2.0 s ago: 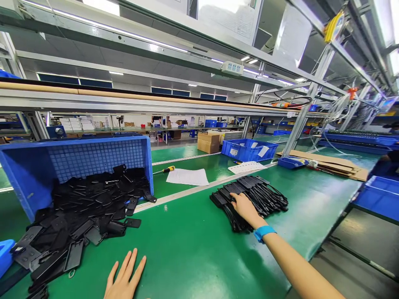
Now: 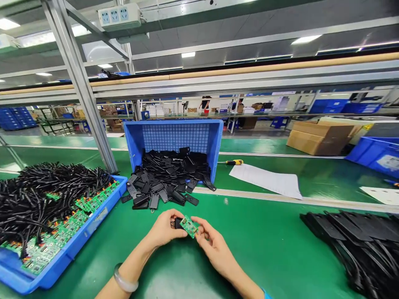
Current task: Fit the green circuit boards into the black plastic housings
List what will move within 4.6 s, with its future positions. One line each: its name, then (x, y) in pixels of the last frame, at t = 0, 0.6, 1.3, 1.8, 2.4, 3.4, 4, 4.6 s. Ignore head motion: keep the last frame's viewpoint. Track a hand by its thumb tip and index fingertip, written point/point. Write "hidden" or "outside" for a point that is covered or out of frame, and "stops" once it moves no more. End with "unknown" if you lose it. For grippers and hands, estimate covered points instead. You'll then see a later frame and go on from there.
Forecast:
small green circuit board with cable: (189, 226) (186, 224) (184, 229) (184, 227) (183, 227) (190, 238) (183, 230) (184, 224)
black plastic housing base: (178, 223) (181, 222) (183, 229) (183, 227) (182, 226) (189, 238) (183, 232) (184, 225)
left hand: (186, 235)/(184, 220) (187, 224)/(186, 214) (186, 220)/(186, 218) (184, 219)/(182, 215) (183, 219)/(181, 215) (195, 242)/(198, 247) (192, 226)/(190, 228) (193, 233)/(189, 221)
right hand: (196, 233)/(192, 224) (195, 234)/(190, 226) (192, 240)/(192, 234) (189, 237)/(194, 247) (188, 232)/(194, 245) (193, 234)/(192, 240) (211, 209)/(210, 214) (191, 202)/(190, 200)

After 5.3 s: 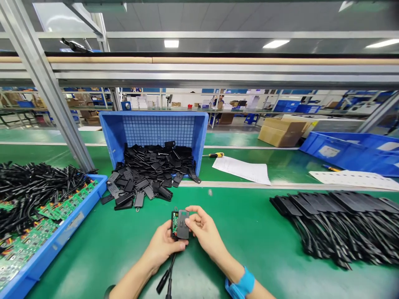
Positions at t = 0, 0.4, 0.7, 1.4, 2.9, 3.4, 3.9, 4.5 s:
black plastic housing base: (175, 226) (179, 228) (179, 230) (220, 192) hidden hidden hidden hidden
black plastic housing cover: (183, 224) (181, 226) (182, 228) (225, 191) hidden hidden hidden hidden
green circuit board panel with cables: hidden hidden hidden hidden (55, 221) (46, 227) (27, 219) (181, 219)
left hand: (190, 246)/(185, 223) (193, 242)/(188, 226) (191, 241)/(189, 229) (187, 238)/(181, 214) (20, 249)/(32, 241) (25, 239)/(17, 241) (23, 205)/(20, 211) (163, 210)/(159, 214)
right hand: (186, 219)/(186, 213) (182, 222)/(185, 214) (186, 215)/(184, 225) (223, 198)/(222, 195) unknown

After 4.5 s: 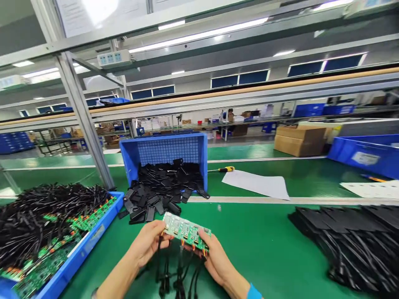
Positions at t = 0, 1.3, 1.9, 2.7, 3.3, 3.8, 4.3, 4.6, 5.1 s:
green circuit board panel with cables: (186, 231) (188, 234) (188, 236) (191, 235) (195, 234) (135, 237) (120, 246) stops
green circuit board panel with cables: hidden hidden hidden hidden hidden (47, 263) (47, 263) (47, 252) (146, 217)
left hand: (169, 220)/(166, 225) (183, 234)/(183, 244) (187, 235)/(184, 245) (188, 240)/(188, 238) (195, 250)/(189, 226) (127, 265)/(130, 229) (75, 235)/(79, 233) (69, 226)/(59, 228) (127, 215)/(125, 223)
right hand: (201, 226)/(191, 227) (189, 230)/(193, 237) (186, 232)/(187, 237) (185, 231)/(187, 233) (190, 231)/(189, 228) (181, 248)/(181, 234) (181, 254)/(179, 242) (181, 255)/(179, 244) (188, 239)/(176, 240)

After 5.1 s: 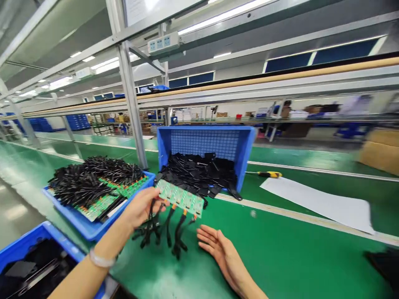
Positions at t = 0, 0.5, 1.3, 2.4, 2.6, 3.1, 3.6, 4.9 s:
green circuit board panel with cables: (181, 198) (211, 221) (218, 225) (214, 221) (217, 223) (218, 225) (220, 228) (152, 204)
left hand: (163, 191)/(160, 198) (209, 217)/(208, 220) (212, 223)/(209, 233) (214, 221)/(215, 222) (215, 227)/(215, 222) (217, 232)/(217, 229) (215, 232)/(214, 233) (149, 212)/(150, 191)
right hand: (217, 229)/(202, 227) (224, 219)/(217, 222) (218, 220)/(221, 226) (218, 219)/(215, 221) (216, 221)/(215, 221) (214, 222)/(213, 222) (214, 223)/(214, 226) (210, 230)/(206, 229)

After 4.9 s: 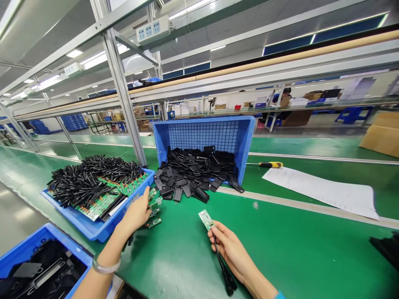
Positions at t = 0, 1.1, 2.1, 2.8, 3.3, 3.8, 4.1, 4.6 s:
small green circuit board with cable: (206, 219) (215, 215) (207, 216) (203, 219) (205, 221) (203, 219) stops
black plastic housing base: hidden (171, 189) (203, 215) (203, 218) (204, 221) (203, 219) stops
left hand: (149, 211)/(149, 189) (183, 198)/(180, 185) (210, 219)/(209, 207) (205, 210)/(204, 210) stops
right hand: (211, 225)/(207, 224) (223, 218)/(221, 219) (218, 226)/(212, 219) (210, 234)/(212, 226) (211, 235)/(217, 244) (210, 225)/(211, 238) (210, 223)/(211, 238) (210, 221)/(212, 236)

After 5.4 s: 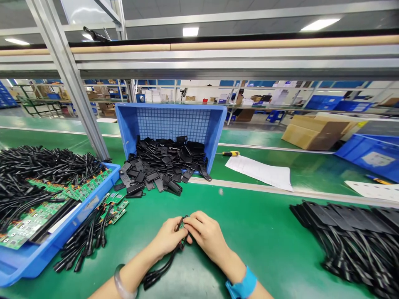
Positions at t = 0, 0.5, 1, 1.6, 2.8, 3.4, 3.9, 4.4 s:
small green circuit board with cable: (181, 225) (182, 225) (183, 229) (178, 217) (178, 215) (178, 211) (181, 215) hidden
black plastic housing base: (180, 226) (181, 226) (182, 229) (178, 218) (178, 216) (178, 212) (182, 218) (184, 220)
black plastic housing cover: hidden hidden hidden hidden (192, 203) (195, 203) (187, 217) (186, 219)
left hand: (190, 231)/(192, 232) (188, 233)/(191, 234) (186, 235)/(190, 235) (188, 221)/(184, 210) (187, 230)/(182, 207) (189, 222)/(183, 210) (194, 238)/(191, 216) (197, 235)/(194, 218)
right hand: (187, 223)/(182, 223) (186, 224)/(185, 227) (187, 223)/(187, 229) (223, 189)/(219, 191) (197, 210)/(187, 200) (198, 205)/(194, 199) (191, 212)/(192, 207) (190, 214)/(192, 208)

